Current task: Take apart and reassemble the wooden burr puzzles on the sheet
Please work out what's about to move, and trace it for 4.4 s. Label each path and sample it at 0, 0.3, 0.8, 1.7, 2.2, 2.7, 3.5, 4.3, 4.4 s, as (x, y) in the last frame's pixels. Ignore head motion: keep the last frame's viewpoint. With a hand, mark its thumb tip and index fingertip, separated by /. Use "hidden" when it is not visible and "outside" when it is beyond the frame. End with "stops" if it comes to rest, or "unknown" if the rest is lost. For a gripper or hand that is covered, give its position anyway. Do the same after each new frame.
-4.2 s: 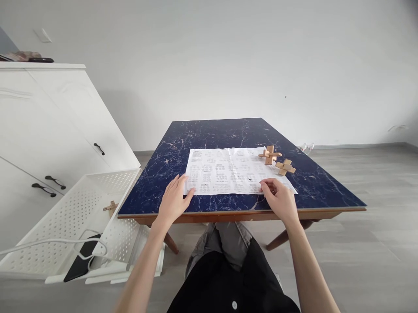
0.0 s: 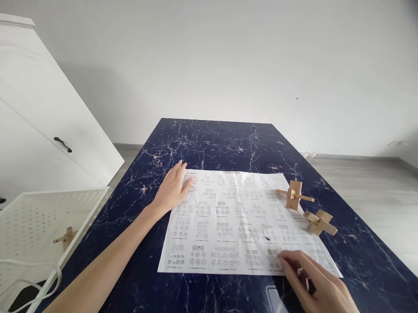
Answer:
flat slotted wooden puzzle piece: (295, 194) (295, 194) (295, 194) (235, 180) (219, 189) (219, 192) (220, 192) (219, 185) (218, 185)
flat slotted wooden puzzle piece marked 2: (304, 198) (304, 198) (287, 196) (241, 190) (221, 204) (219, 205) (218, 203) (216, 197) (216, 198)
flat notched wooden puzzle piece marked 3: (291, 196) (291, 196) (291, 196) (226, 183) (209, 196) (209, 197) (207, 197) (210, 192) (210, 192)
left hand: (192, 180)/(188, 164) (195, 180)/(190, 162) (195, 181)/(188, 163) (210, 189)/(213, 181) (214, 211)/(219, 179) (226, 222)/(223, 183) (223, 227)/(216, 176) (221, 212)/(220, 180) (221, 211)/(222, 186)
right hand: (284, 264)/(282, 259) (306, 233)/(305, 219) (293, 208)/(290, 182) (236, 195)/(236, 174) (224, 206)/(220, 191) (223, 208)/(220, 194) (225, 193)/(227, 213) stops

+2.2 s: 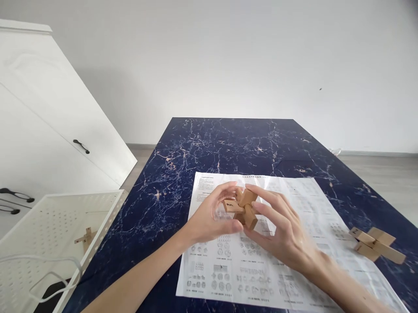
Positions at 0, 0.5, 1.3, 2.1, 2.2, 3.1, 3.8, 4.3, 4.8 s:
flat slotted wooden puzzle piece: (247, 200) (247, 201) (250, 200) (248, 191) (247, 192) (207, 181) (221, 180) stops
flat slotted wooden puzzle piece marked 2: (250, 217) (247, 217) (247, 214) (245, 205) (244, 206) (252, 191) (245, 208) (245, 208) (230, 193)
flat notched wooden puzzle piece marked 3: (234, 206) (235, 206) (234, 204) (238, 198) (238, 198) (251, 187) (241, 206) (242, 207) (259, 191)
left hand: (245, 229)/(243, 186) (257, 240)/(248, 190) (255, 247)/(240, 181) (250, 227)/(245, 187) (250, 225)/(247, 194) (207, 178)/(205, 177) (246, 249)/(238, 179) (251, 244)/(246, 188) (236, 215)/(227, 176)
right hand: (250, 218)/(250, 204) (250, 221)/(250, 207) (253, 203)/(255, 227) (254, 201)/(258, 227) (254, 200)/(258, 226) (261, 194)/(259, 216) (252, 208)/(260, 234) (255, 204)/(267, 230) (269, 193)/(281, 215)

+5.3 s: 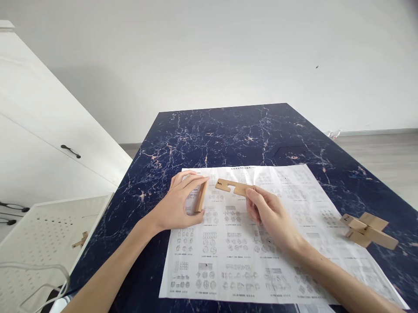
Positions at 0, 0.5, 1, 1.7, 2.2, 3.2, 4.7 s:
flat slotted wooden puzzle piece marked 2: (202, 197) (196, 198) (195, 193) (193, 187) (188, 185) stops
flat notched wooden puzzle piece marked 3: (234, 187) (217, 212) (212, 200) (197, 194) (191, 194) stops
thick notched wooden puzzle block: (367, 230) (367, 230) (367, 230) (367, 230) (367, 230) (226, 209) (225, 219)
thick notched wooden puzzle block: (381, 239) (381, 239) (381, 239) (381, 239) (381, 239) (234, 216) (230, 210)
thick notched wooden puzzle block marked 3: (354, 223) (354, 223) (354, 223) (354, 223) (354, 223) (221, 209) (224, 204)
left hand: (203, 213)/(212, 181) (197, 188)/(202, 173) (219, 208)/(220, 190) (205, 199)/(199, 170) (203, 193)/(197, 162) (217, 211)/(227, 191) (236, 238)/(228, 193)
right hand: (245, 187)/(256, 214) (229, 210)/(247, 225) (229, 205)/(224, 204) (229, 207)/(225, 209) (294, 227)/(282, 221) (225, 224)/(224, 192) (229, 218)/(225, 215)

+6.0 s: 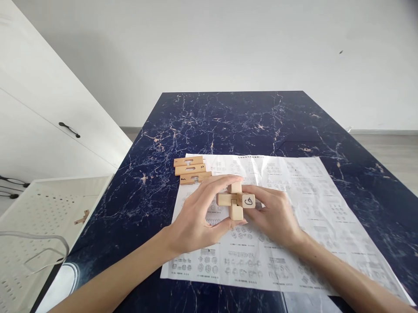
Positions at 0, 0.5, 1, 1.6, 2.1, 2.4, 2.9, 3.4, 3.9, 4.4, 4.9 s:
thick notched wooden puzzle block: (236, 203) (235, 201) (233, 201) (234, 204) (217, 188) (211, 198) (205, 185) (198, 187) stops
thick notched wooden puzzle block: (228, 200) (228, 197) (230, 193) (243, 195) (249, 176) (248, 177) (246, 180) (246, 197) (246, 203) (251, 202) (245, 203)
thick notched wooden puzzle block marked 3: (248, 201) (249, 196) (241, 187) (243, 190) (260, 170) (259, 170) (258, 173) (242, 198) (241, 203) (248, 198) (249, 196)
left hand: (247, 223)/(246, 181) (246, 221)/(243, 178) (246, 216)/(236, 176) (241, 205)/(255, 210) (222, 198)/(223, 168) (212, 203)/(232, 178) (204, 191)/(215, 183) (229, 192)/(224, 209) (233, 192)/(223, 212) (238, 193)/(236, 220) (242, 194)/(238, 217)
right hand: (244, 201)/(229, 194) (241, 200)/(231, 201) (236, 202)/(238, 210) (236, 211)/(229, 176) (254, 175)/(242, 164) (254, 176)/(241, 167) (252, 180)/(239, 167) (231, 219)/(231, 179) (231, 220)/(231, 186) (250, 225)/(234, 180) (256, 217)/(236, 177)

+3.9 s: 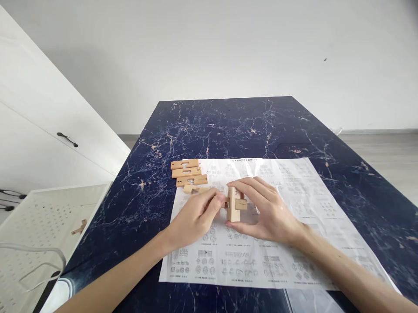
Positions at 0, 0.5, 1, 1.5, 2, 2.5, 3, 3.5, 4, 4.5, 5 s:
thick notched wooden puzzle block: (238, 203) (241, 202) (237, 204) (238, 204) (245, 208) (241, 203) (237, 211) (222, 219) (191, 201) stops
thick notched wooden puzzle block marked 3: (233, 204) (238, 199) (240, 196) (241, 199) (244, 208) (240, 206) (241, 204) (244, 192) (209, 210) (201, 213) (194, 208)
left hand: (227, 195)/(218, 214) (231, 195)/(230, 220) (234, 195)/(232, 218) (233, 197)/(236, 225) (233, 201)/(264, 226) (234, 200)/(238, 223) (236, 202)/(244, 227) (217, 217)/(207, 235) (181, 197)/(171, 205) (157, 184)/(152, 196) (157, 167)/(155, 176)
right hand: (226, 222)/(225, 189) (241, 223)/(227, 183) (246, 216)/(228, 180) (255, 220)/(226, 181) (264, 239)/(226, 188) (240, 231)/(228, 187) (250, 229)/(225, 185) (237, 194)/(233, 183) (201, 216)/(213, 212) (203, 218)/(209, 206) (235, 205)/(235, 201)

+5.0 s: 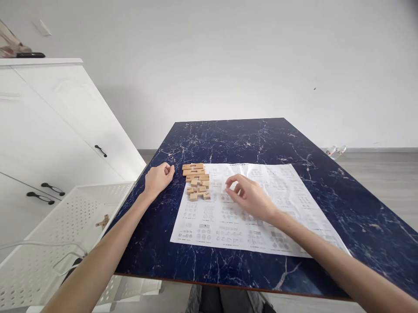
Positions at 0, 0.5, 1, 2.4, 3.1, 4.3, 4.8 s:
left hand: (173, 167)/(171, 174) (176, 167)/(173, 172) (176, 167)/(173, 172) (189, 173)/(191, 166) (189, 173)/(190, 163) (189, 175)/(191, 164) (190, 175)/(192, 166)
right hand: (226, 189)/(227, 188) (242, 181)/(243, 188) (241, 182)/(242, 190) stops

